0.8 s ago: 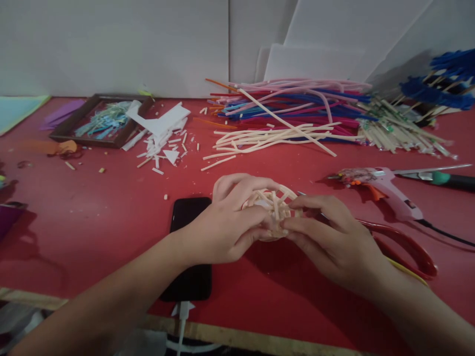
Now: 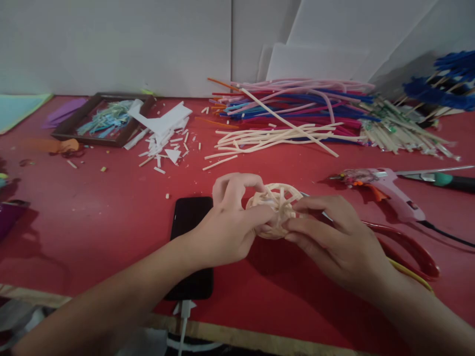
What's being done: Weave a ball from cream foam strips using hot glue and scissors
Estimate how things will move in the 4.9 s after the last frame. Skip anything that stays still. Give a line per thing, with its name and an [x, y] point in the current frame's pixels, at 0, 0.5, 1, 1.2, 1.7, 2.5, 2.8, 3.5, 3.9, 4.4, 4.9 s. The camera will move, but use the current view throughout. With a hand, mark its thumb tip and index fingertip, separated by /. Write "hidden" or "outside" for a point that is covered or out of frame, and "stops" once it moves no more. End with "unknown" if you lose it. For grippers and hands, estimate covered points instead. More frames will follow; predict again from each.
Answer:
woven cream strip ball frame: [276, 210] [280, 209] [282, 214] [281, 211] [279, 212] [286, 204] [284, 200] [284, 220] [281, 223] [282, 235] [278, 243]
left hand: [252, 218]/[268, 224] [269, 221]/[273, 222] [268, 222]/[273, 230] [263, 220]/[272, 224] [282, 244]/[276, 184] [261, 194]/[251, 189] [263, 194]/[255, 205] [264, 210]/[250, 220] [260, 212]/[250, 220] [264, 214]/[253, 225] [265, 216]/[256, 225]
right hand: [292, 230]/[284, 226] [292, 229]/[287, 228] [293, 234]/[285, 236] [290, 234]/[288, 225] [289, 230]/[289, 195] [308, 209]/[308, 197] [304, 215]/[304, 201] [307, 208]/[305, 219] [304, 213]/[301, 220] [299, 218]/[306, 231] [290, 230]/[299, 237]

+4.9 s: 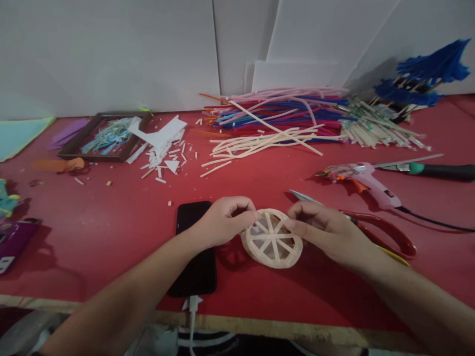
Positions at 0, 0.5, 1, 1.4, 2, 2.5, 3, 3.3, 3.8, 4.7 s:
woven cream strip ball frame: [272, 237] [273, 239] [271, 218] [265, 213] [262, 216] [267, 223] [268, 223] [270, 227] [272, 234] [269, 233]
long cream foam strip: hidden hidden hidden hidden hidden [258, 145] [320, 108] [269, 187] [384, 174] [345, 184]
left hand: [259, 215]/[252, 223] [267, 213]/[258, 212] [279, 255]/[263, 199] [278, 246]/[249, 195] [277, 255]/[252, 182] [273, 255]/[263, 185] [275, 262]/[261, 203] [275, 264]/[264, 199] [252, 194]/[250, 202] [249, 213]/[243, 205]
right hand: [279, 224]/[291, 231] [283, 219]/[290, 226] [325, 188]/[321, 193] [380, 188]/[376, 188] [368, 175]/[362, 171] [231, 164]/[231, 153] [238, 134]/[228, 129] [273, 185]/[285, 196] [284, 208]/[294, 218] [264, 207]/[269, 217]

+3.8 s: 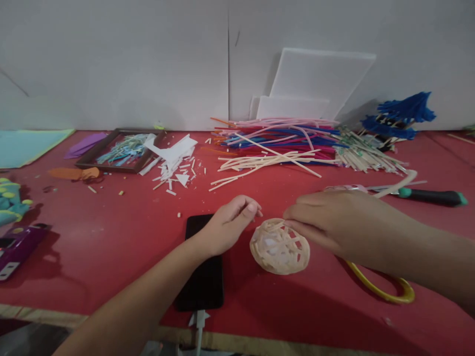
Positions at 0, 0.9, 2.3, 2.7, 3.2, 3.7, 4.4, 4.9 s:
long cream foam strip: [379, 195] [346, 202] [348, 214] [349, 219] [347, 221] [350, 221] [355, 225] [400, 224]
left hand: [261, 207]/[259, 215] [257, 226]/[251, 218] [255, 225]/[255, 217] [275, 234]/[259, 225] [277, 231]/[263, 222] [274, 228]/[264, 223] [272, 233]/[265, 221] [268, 231]/[264, 222]
right hand: [291, 223]/[301, 233] [271, 221]/[276, 231] [273, 219]/[273, 226] [272, 221]/[273, 222] [274, 228]/[272, 227] [272, 232]/[271, 226] [268, 229]/[268, 219] [277, 225]/[274, 226]

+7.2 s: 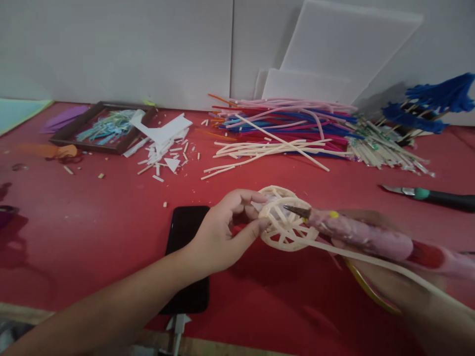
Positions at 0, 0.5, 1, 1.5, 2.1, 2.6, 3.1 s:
woven cream strip ball frame: [286, 219] [292, 226] [286, 223] [288, 225] [287, 227] [289, 228] [291, 231]
long cream foam strip: [371, 260] [365, 293] [354, 289] [350, 294] [353, 292] [351, 294] [356, 296]
pink hot glue gun: [419, 181] [395, 190] [383, 226] [373, 261] [379, 251] [375, 261] [383, 260]
left hand: [269, 221]/[265, 205] [271, 229]/[269, 211] [268, 225]/[265, 211] [271, 228]/[268, 212] [271, 229]/[269, 214] [272, 228]/[270, 212] [274, 228]/[280, 205]

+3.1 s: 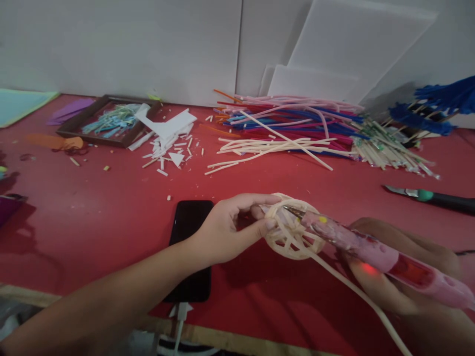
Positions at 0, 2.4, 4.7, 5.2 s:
woven cream strip ball frame: [293, 226] [294, 228] [284, 215] [283, 215]
long cream foam strip: [355, 289] [354, 289] [376, 237] [375, 234]
left hand: [276, 222]/[282, 201] [280, 224]/[282, 206] [268, 213]/[269, 199] [265, 214]/[268, 198]
right hand: [354, 251]/[352, 253] [349, 254]/[340, 239] unknown

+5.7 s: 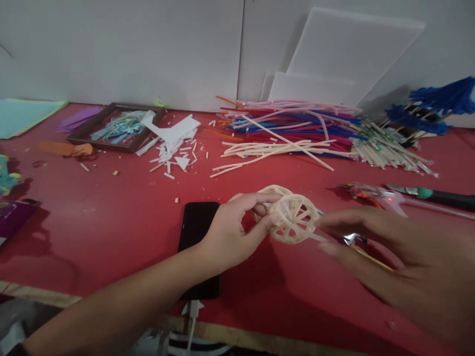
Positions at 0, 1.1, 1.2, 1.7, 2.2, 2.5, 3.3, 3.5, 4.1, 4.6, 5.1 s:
woven cream strip ball frame: [289, 215] [281, 213] [280, 213] [284, 211] [288, 210] [288, 208] [284, 209] [283, 209] [281, 205] stops
long cream foam strip: [319, 237] [290, 213] [289, 212] [292, 215] [295, 215] [290, 216] [294, 215] [296, 212] [303, 206] [309, 205] [315, 203]
left hand: [275, 216]/[279, 202] [276, 218]/[275, 218] [274, 217]/[273, 219] [275, 217]/[275, 210] [273, 219]/[281, 205] [278, 221]/[279, 203] [275, 225]/[280, 222] [273, 226]/[278, 224] [269, 225]/[277, 223] [271, 225]/[279, 227] [270, 225]/[278, 222]
right hand: [324, 246]/[323, 234] [299, 212]/[295, 219] [299, 213]/[294, 219] [300, 216]/[297, 222] [301, 215]/[299, 222] [299, 216]/[297, 223] [301, 216]/[293, 221] [302, 210]/[299, 216] [304, 207]/[305, 211] [304, 203]/[311, 207] [313, 205]/[313, 204]

